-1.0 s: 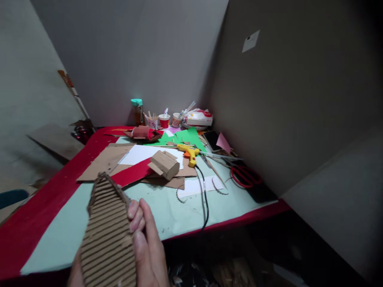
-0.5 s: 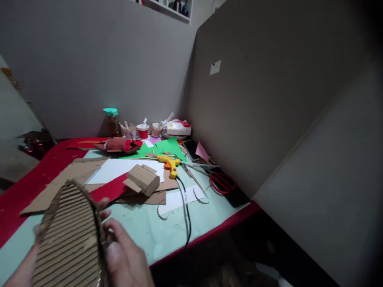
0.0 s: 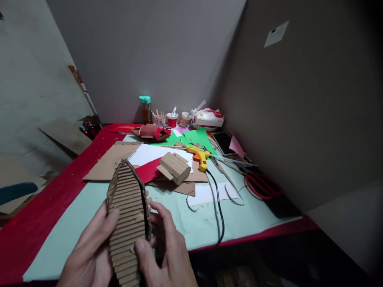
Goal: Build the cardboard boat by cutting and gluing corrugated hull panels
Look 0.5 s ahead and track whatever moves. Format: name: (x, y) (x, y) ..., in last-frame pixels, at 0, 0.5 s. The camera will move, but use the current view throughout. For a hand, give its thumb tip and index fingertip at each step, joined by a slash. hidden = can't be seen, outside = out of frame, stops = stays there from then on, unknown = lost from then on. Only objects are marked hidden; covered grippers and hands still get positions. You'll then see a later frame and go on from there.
cardboard boat hull: (133, 222) (137, 230)
corrugated cardboard deck panel: (127, 222) (135, 230)
left hand: (128, 212)/(122, 187) (141, 211)/(130, 191)
right hand: (137, 244)/(148, 202) (146, 240)/(154, 202)

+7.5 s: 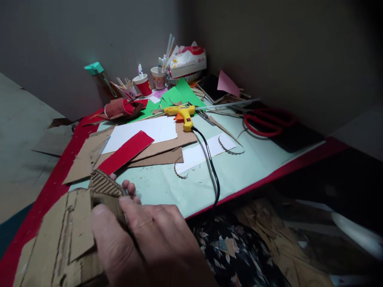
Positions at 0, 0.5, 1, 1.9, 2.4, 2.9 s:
cardboard boat hull: hidden hidden (103, 227) (59, 250) (43, 267) (61, 269)
corrugated cardboard deck panel: hidden hidden (106, 225) (66, 239) (52, 258) (48, 281)
small cardboard boat cabin: (69, 239) (85, 239) (145, 134) (149, 146) stops
right hand: (102, 246)/(101, 208) (100, 272)/(79, 224) (151, 162)/(154, 117) (128, 232)/(96, 211) (115, 246)/(101, 235) outside/(93, 269)

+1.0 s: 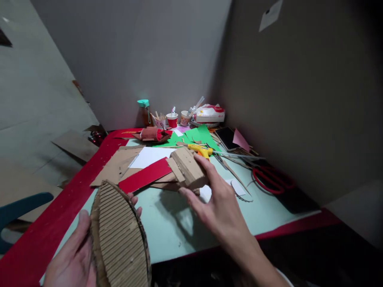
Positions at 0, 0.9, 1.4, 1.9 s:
cardboard boat hull: (119, 239) (103, 245) (92, 256) (101, 264)
corrugated cardboard deck panel: (121, 238) (110, 236) (99, 250) (106, 266)
small cardboard boat cabin: (187, 168) (181, 175) stops
right hand: (183, 189)/(194, 157) (153, 247)/(138, 219) (144, 256)/(135, 242) outside/(139, 267)

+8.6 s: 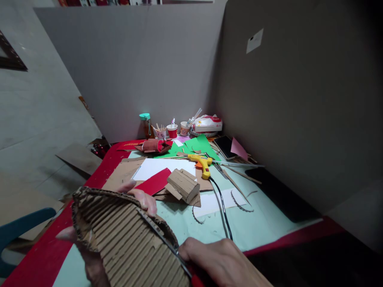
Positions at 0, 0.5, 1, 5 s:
cardboard boat hull: (123, 231) (125, 236) (131, 235) (154, 238)
corrugated cardboard deck panel: (132, 243) (131, 245) (135, 242) (159, 238)
red-handled scissors: (178, 257) (178, 256) (178, 255) (193, 199)
left hand: (96, 215)/(106, 209) (92, 222)/(107, 217) (89, 227)/(114, 219) (146, 224)/(142, 200)

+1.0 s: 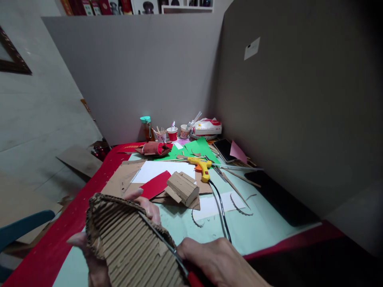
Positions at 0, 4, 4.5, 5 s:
cardboard boat hull: (130, 238) (154, 240) (151, 250) (151, 247)
corrugated cardboard deck panel: (135, 246) (159, 240) (162, 255) (144, 251)
red-handled scissors: (178, 257) (192, 201) (204, 193) (202, 276)
left hand: (89, 229)/(113, 221) (147, 226)/(142, 203) (153, 247)/(144, 223) (136, 228)/(134, 212)
right hand: outside/(189, 281) (172, 203)/(179, 182) (165, 209)/(184, 177) outside/(184, 259)

